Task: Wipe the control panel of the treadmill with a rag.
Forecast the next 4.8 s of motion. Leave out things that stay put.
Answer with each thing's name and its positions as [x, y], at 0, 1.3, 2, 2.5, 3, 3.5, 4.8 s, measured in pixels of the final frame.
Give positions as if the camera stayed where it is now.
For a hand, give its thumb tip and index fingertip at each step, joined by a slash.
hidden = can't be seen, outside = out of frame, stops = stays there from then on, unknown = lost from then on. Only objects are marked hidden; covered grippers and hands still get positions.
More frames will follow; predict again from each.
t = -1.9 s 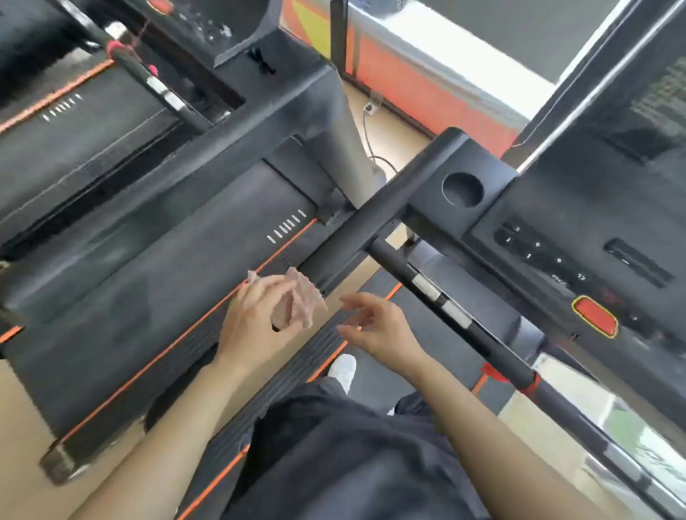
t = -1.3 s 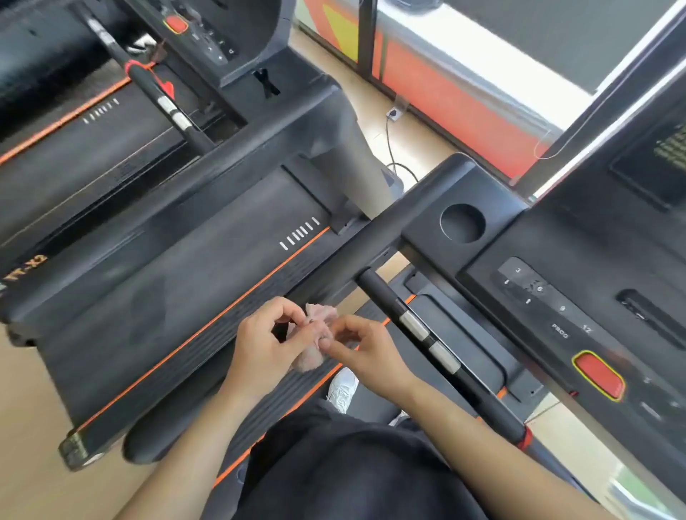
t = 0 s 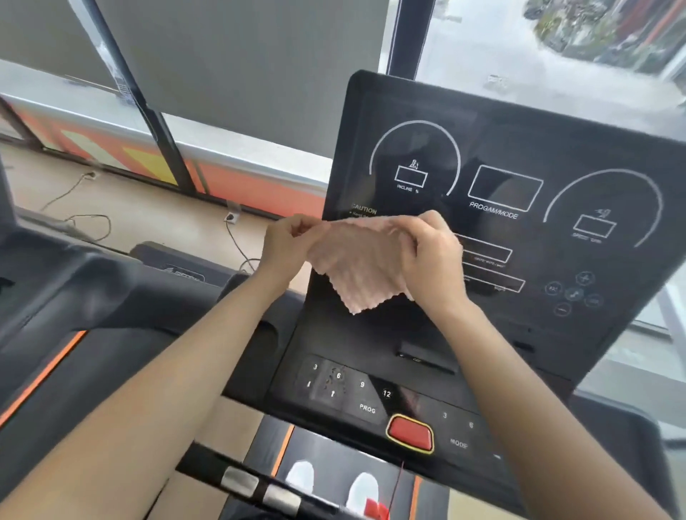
pink rag: [362, 257] [392, 152] [414, 254] [478, 170] [489, 231] [490, 246] [642, 196]
left hand: [324, 227]/[325, 229] [312, 280]/[318, 261] [337, 295]/[316, 262] [338, 309]/[316, 262] [375, 341]/[379, 296] [377, 344]/[386, 305] [378, 342]/[379, 301]
right hand: [408, 234]/[390, 225] [351, 179]/[358, 111] [372, 287]/[373, 238] [420, 184]/[449, 125] [435, 231]/[475, 185] [439, 250]/[470, 201] [594, 175]/[675, 142]

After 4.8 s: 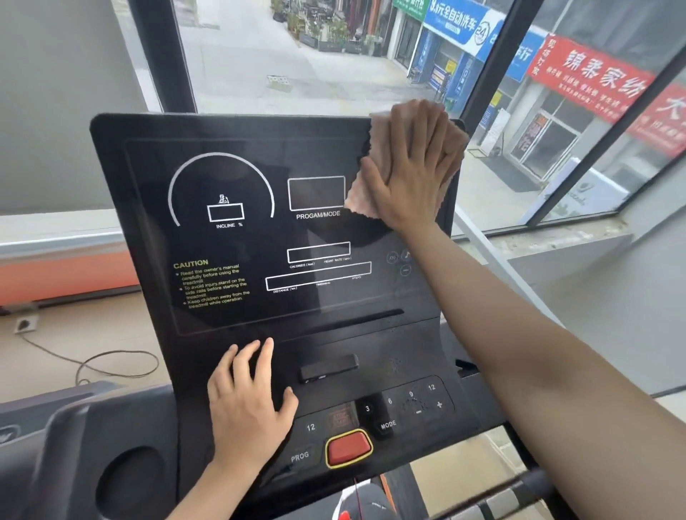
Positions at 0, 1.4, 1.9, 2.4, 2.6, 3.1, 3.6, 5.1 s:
pink rag: [407, 161] [432, 184] [431, 313] [401, 327] [405, 328] [400, 328] [310, 348] [218, 408]
left hand: [283, 390]/[263, 349] [333, 377]/[331, 336] [329, 377]/[329, 334] [327, 380]/[329, 340] [359, 374]/[371, 344] [402, 340]/[425, 317] [310, 361]/[331, 333] outside/[188, 490]
right hand: [370, 156]/[406, 114] [429, 179]/[451, 141] [402, 322]/[437, 286] [369, 356]/[381, 308] [415, 349]/[412, 306] [430, 347]/[434, 318] [385, 370]/[388, 339] [243, 454]/[228, 417]

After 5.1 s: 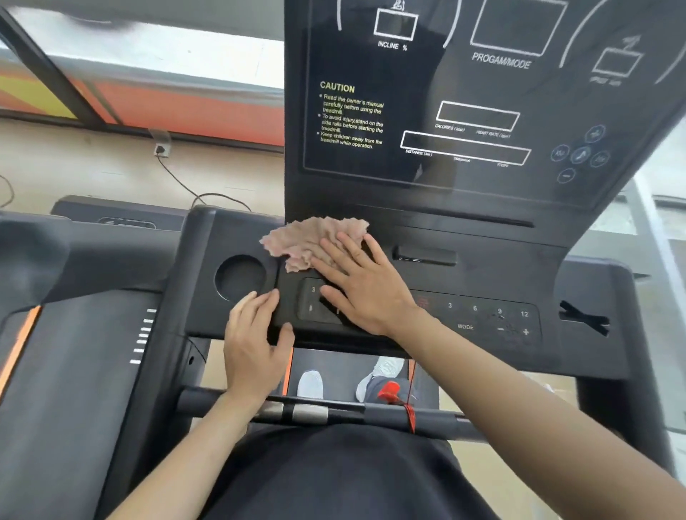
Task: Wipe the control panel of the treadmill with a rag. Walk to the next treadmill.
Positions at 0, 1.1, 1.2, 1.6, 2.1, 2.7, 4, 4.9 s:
pink rag: [314, 242] [547, 311] [552, 313] [552, 312] [480, 315] [334, 307] [434, 472] outside
left hand: [282, 323]/[273, 295] [314, 336]/[279, 291] [314, 336]/[279, 291] [314, 337]/[279, 291] [315, 338]/[281, 292] [293, 341]/[278, 296] [365, 500]/[364, 464] outside
right hand: [325, 287]/[318, 254] [534, 340]/[544, 313] [538, 339]/[561, 311] [510, 322]/[529, 296] [430, 330]/[451, 296] [292, 340]/[305, 294] [435, 474]/[435, 463] outside

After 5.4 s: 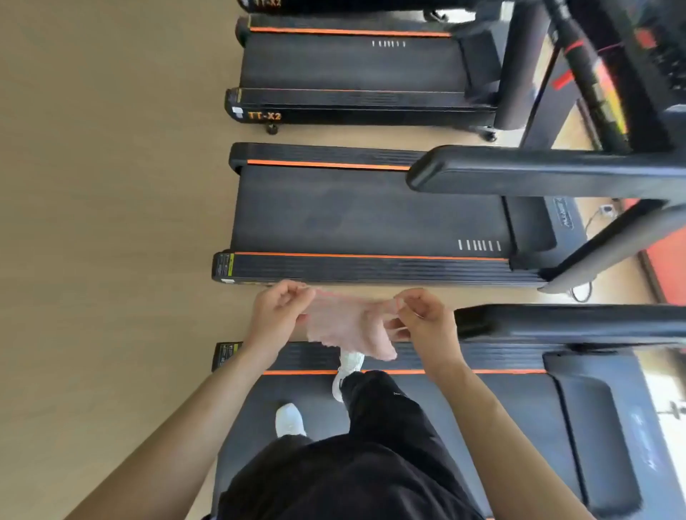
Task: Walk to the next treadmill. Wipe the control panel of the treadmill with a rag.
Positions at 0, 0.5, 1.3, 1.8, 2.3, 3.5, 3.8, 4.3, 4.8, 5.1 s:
pink rag: [348, 322] [325, 182] [421, 28] outside outside outside outside outside outside outside
left hand: [310, 292]/[309, 301] [303, 153]/[304, 157] [411, 8]/[409, 11] outside outside outside outside outside outside outside
right hand: [402, 310]/[396, 307] [370, 180]/[363, 177] [447, 47]/[447, 34] outside outside outside outside outside outside outside

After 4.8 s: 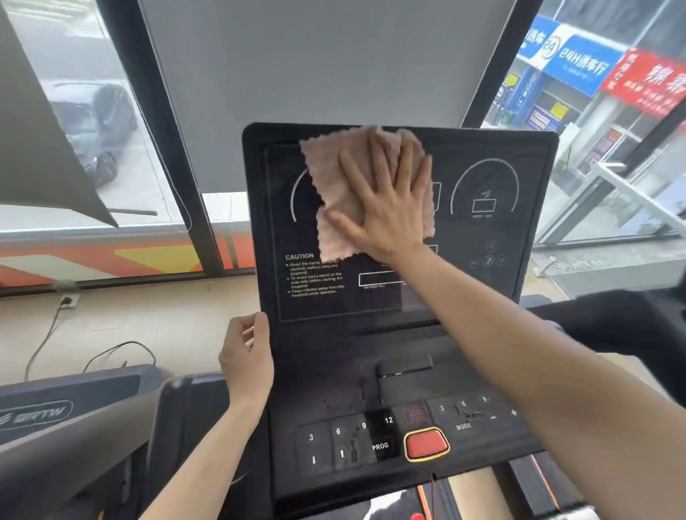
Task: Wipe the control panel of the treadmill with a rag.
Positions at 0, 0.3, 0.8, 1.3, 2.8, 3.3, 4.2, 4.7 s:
pink rag: [364, 191] [392, 171] [410, 269] [458, 160] [501, 283] [488, 333] [474, 344] [476, 344]
left hand: [259, 316]/[263, 319] [261, 327]/[259, 315] [361, 355]/[363, 317] [362, 361]/[362, 321] [393, 366]/[402, 333] [388, 369]/[397, 337] [463, 341]/[481, 323] [474, 348]/[490, 323]
right hand: [329, 208]/[347, 154] [355, 178]/[380, 130] [375, 280]/[394, 244] [425, 160]/[454, 119] [506, 270]/[520, 260] [457, 331]/[483, 307] [508, 344]/[501, 317] [497, 354]/[511, 315]

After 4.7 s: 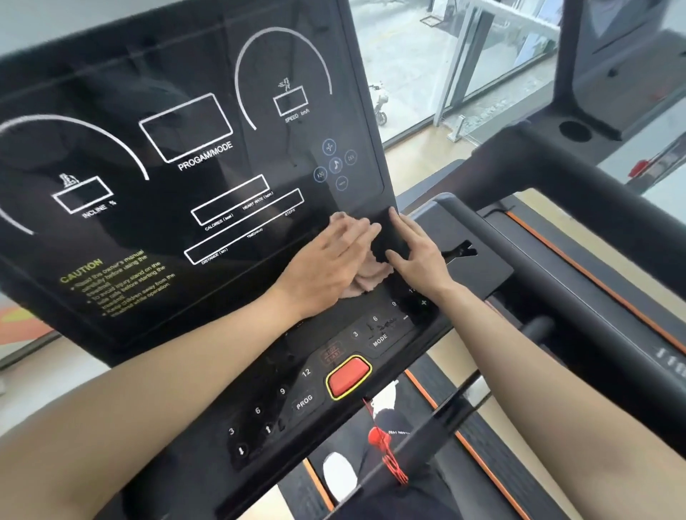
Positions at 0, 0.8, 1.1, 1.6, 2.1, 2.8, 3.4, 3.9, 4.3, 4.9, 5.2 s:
pink rag: [359, 261] [273, 307] [213, 355] [186, 413] [189, 411] [313, 314] [412, 289] [406, 292] [400, 318] [309, 396] [248, 445]
left hand: [357, 266]/[366, 231] [273, 321]/[286, 284] [215, 373]/[223, 332] [171, 438]/[165, 400] [215, 498]/[192, 473] [246, 490]/[199, 464] [249, 490]/[202, 462] [248, 488]/[202, 461] [248, 488]/[203, 460] [248, 490]/[203, 460] outside/[176, 495]
right hand: [392, 255]/[391, 210] [379, 268]/[388, 228] [378, 269]/[386, 228] [291, 374]/[277, 347] [204, 462]/[180, 427] [342, 338]/[325, 310] [408, 321]/[415, 290] [401, 321]/[399, 285] [376, 352]/[389, 306] [288, 445]/[292, 380] [245, 506]/[227, 441]

